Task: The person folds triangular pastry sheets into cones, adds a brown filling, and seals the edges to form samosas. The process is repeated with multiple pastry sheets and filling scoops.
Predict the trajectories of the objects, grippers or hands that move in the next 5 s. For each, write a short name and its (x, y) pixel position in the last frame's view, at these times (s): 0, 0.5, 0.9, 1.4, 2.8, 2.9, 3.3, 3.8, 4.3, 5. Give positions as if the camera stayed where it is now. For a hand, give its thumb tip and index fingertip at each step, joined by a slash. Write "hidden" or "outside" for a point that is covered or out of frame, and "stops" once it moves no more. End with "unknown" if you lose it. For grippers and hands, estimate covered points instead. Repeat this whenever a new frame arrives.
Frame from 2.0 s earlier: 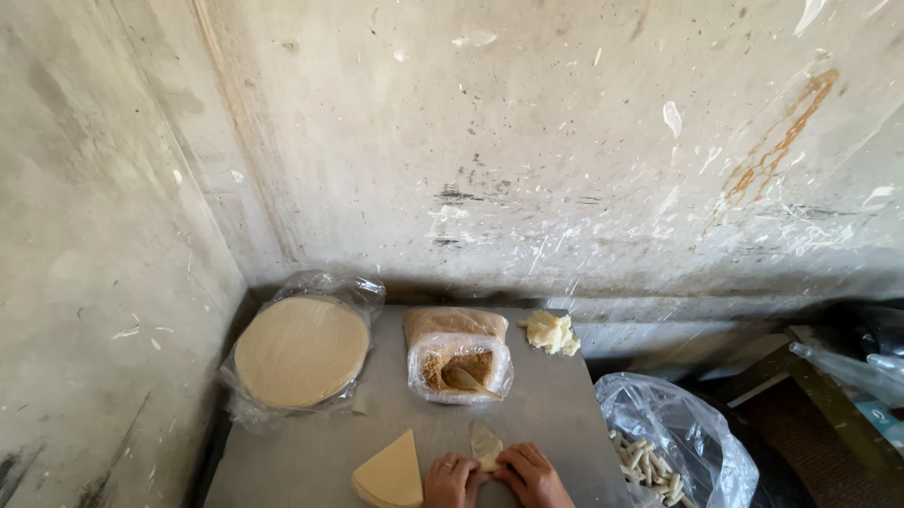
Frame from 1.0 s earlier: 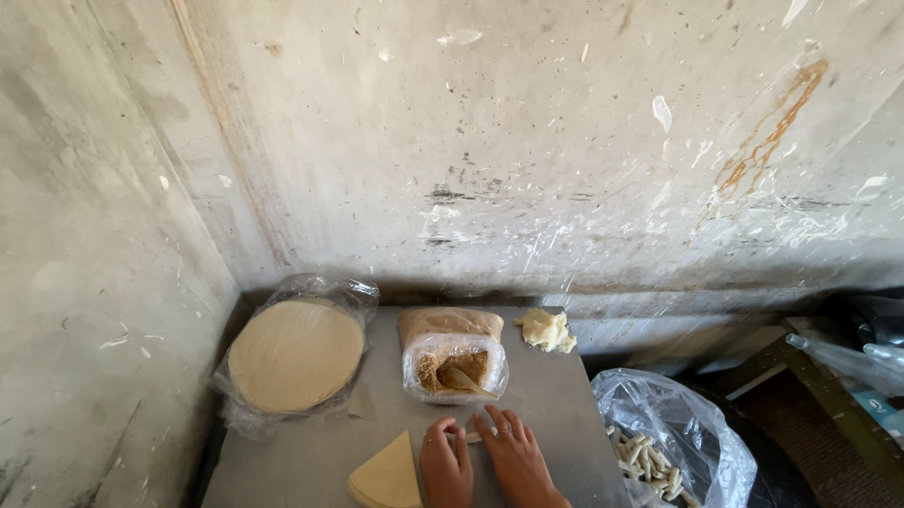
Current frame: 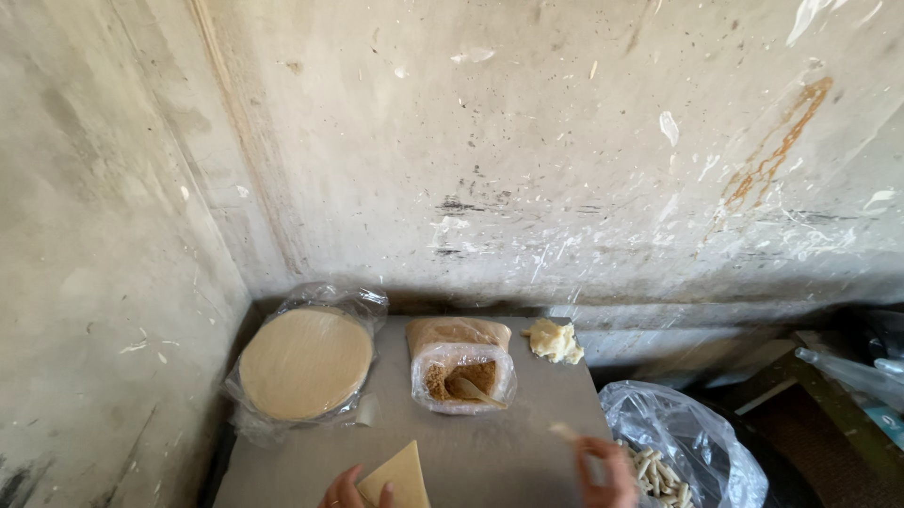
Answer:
triangular pastry sheet: hidden hidden (392, 464) (461, 461) (509, 469) (509, 466) (511, 465) (509, 467) (511, 467) (516, 479)
left hand: (388, 477)/(355, 466) (372, 483)/(365, 477) (368, 483)/(365, 484) (365, 483)/(360, 482) (507, 490)/(491, 487) (496, 479)/(481, 474) (498, 469)/(486, 461) (503, 464)/(477, 437) (497, 471)/(482, 444) (495, 496)/(488, 473)
right hand: (581, 446)/(589, 441) (550, 446)/(554, 429) (375, 497)/(388, 480) (492, 443)/(479, 442) (524, 485)/(529, 451) (524, 478)/(526, 446) (521, 471)/(521, 438) (519, 469)/(522, 446) (523, 466)/(526, 443) (547, 467)/(549, 464)

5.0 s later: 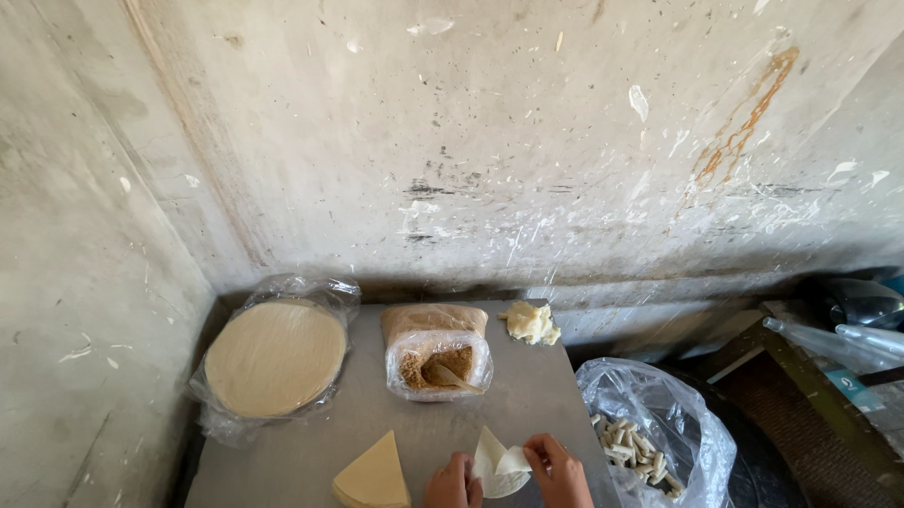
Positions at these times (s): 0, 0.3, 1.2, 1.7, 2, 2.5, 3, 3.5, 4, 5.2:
right hand: (529, 451)/(531, 447) (509, 477)/(508, 470) (504, 475)/(510, 453) (501, 475)/(509, 451) (501, 475)/(512, 452) (503, 477)/(512, 452) (550, 370)/(554, 362) (554, 362)/(549, 336) (565, 365)/(556, 339) (507, 454)/(481, 438)

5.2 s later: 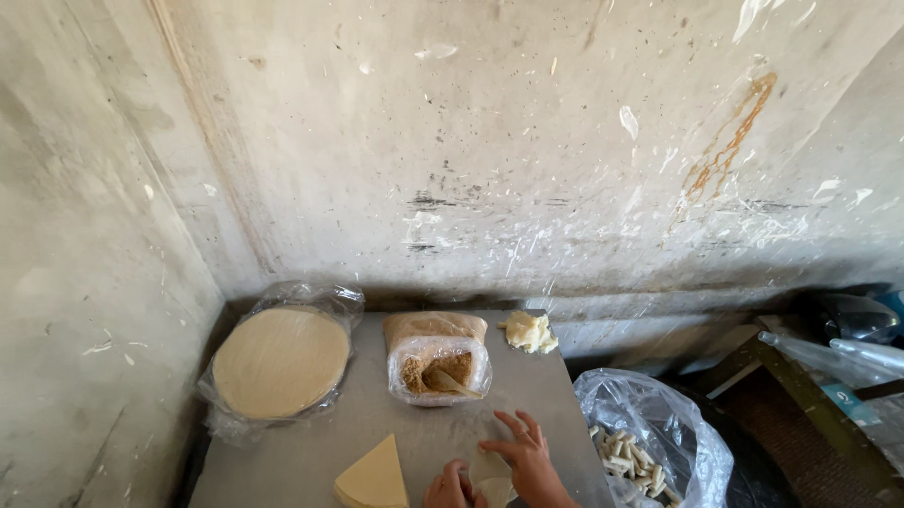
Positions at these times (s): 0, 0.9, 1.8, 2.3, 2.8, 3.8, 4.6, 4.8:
right hand: (507, 458)/(482, 442) (515, 449)/(479, 432) (514, 465)/(498, 442) (551, 387)/(541, 358) (557, 386)/(539, 358) (516, 471)/(495, 449) (504, 481)/(476, 469) (485, 421)/(483, 402)

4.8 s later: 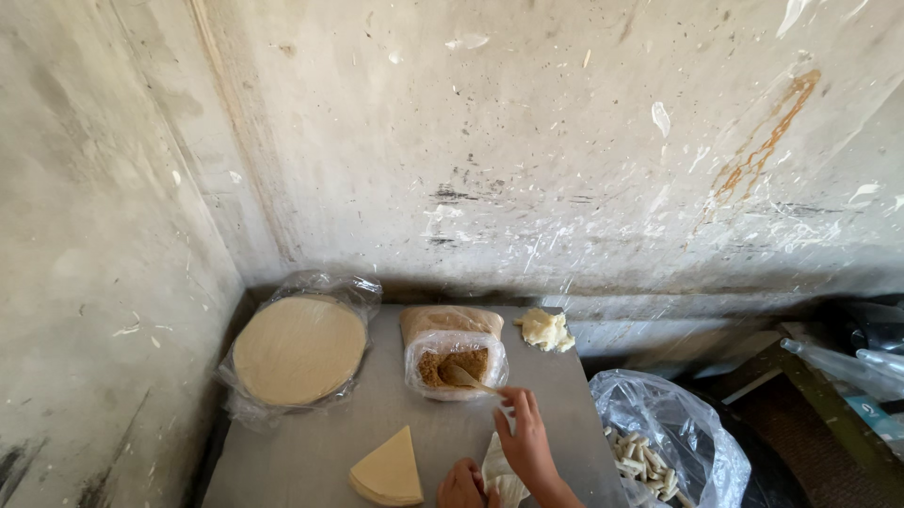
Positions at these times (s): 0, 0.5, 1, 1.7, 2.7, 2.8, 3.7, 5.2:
plastic spoon: (466, 378) (460, 377) (466, 374) (503, 426) (526, 460) (515, 436) (469, 384) (469, 384)
left hand: (495, 484)/(475, 471) (491, 488)/(476, 469) (494, 489)/(478, 470) (499, 487)/(481, 465) (502, 499)/(478, 463) (505, 494)/(479, 462) (498, 501)/(479, 465) (502, 489)/(495, 479)
right hand: (499, 418)/(498, 399) (483, 385)/(482, 379) (491, 387)/(490, 380) (542, 437)/(539, 433) (564, 474)/(568, 465) (553, 455)/(558, 444) (533, 481)/(541, 472) (517, 486)/(515, 474)

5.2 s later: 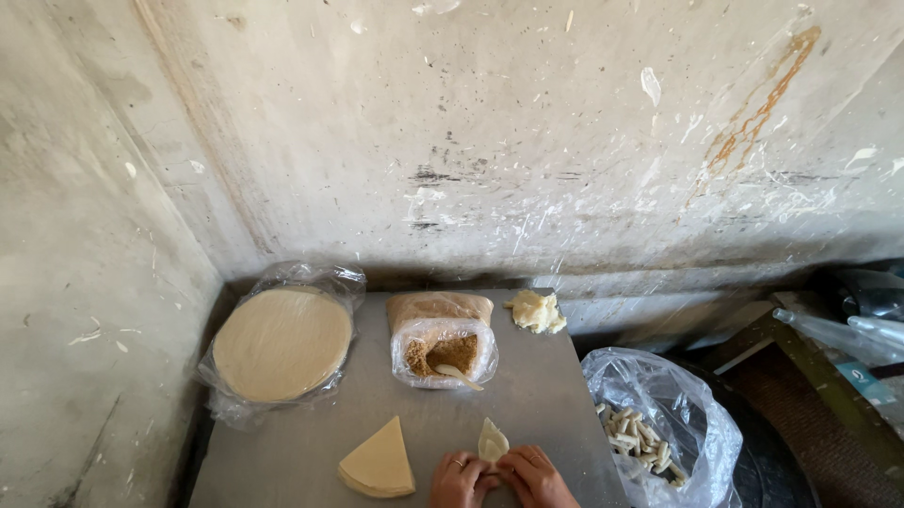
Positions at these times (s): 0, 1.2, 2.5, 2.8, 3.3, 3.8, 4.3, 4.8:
folded pastry sheet: hidden hidden hidden hidden hidden (362, 454) (361, 453) (408, 438)
left hand: (493, 477)/(485, 467) (481, 454)/(465, 431) (382, 469)/(379, 460) (356, 476)/(329, 456) (340, 472)/(319, 456) (365, 467)/(350, 462) stops
right hand: (507, 474)/(505, 462) (514, 469)/(500, 444) (612, 422)/(616, 409) (385, 471)/(385, 459) (358, 473)/(366, 464) (376, 458)/(378, 456) (383, 443)/(384, 445) (436, 410)/(431, 408)

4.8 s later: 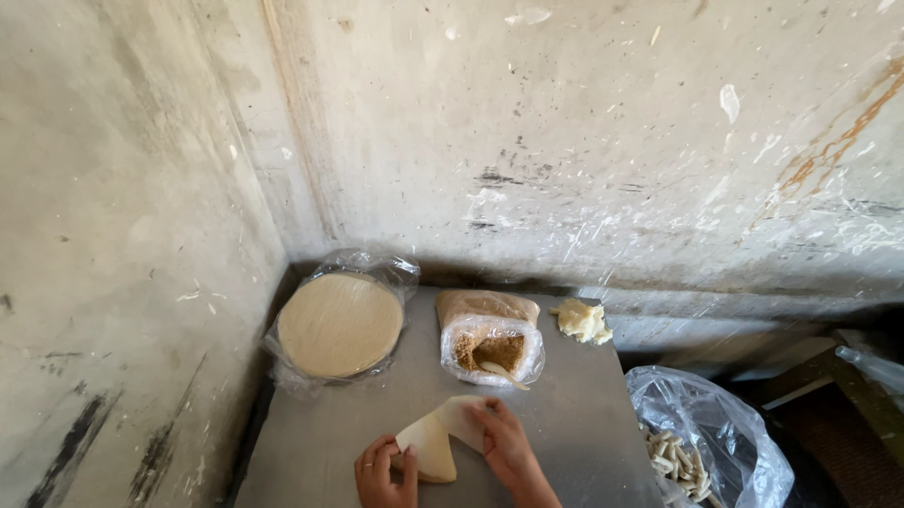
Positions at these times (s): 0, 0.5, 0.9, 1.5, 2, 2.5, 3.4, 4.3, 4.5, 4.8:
folded pastry sheet: (463, 419) (607, 452) (622, 460) stops
triangular pastry sheet: (421, 440) (501, 421) (532, 443) (530, 449) (520, 434) stops
thin pastry sheet piece: hidden hidden hidden (549, 421) (557, 438) (526, 465) (542, 450) (523, 454) stops
left hand: (412, 448)/(399, 445) (484, 418)/(478, 419) (503, 427)/(503, 419) (513, 450)/(502, 436) (534, 453)/(518, 434) (523, 455)/(522, 447) (490, 426)/(482, 397) (505, 446)/(491, 426) (504, 444)/(493, 433) (514, 442)/(496, 419)
right hand: (481, 402)/(476, 400) (621, 444)/(617, 427) (583, 446)/(581, 430) (556, 416)/(552, 413) (569, 434)/(560, 428) (550, 457)/(539, 442) (532, 455)/(530, 442) (530, 456)/(548, 426) (530, 455)/(553, 429) (529, 455)/(549, 436)

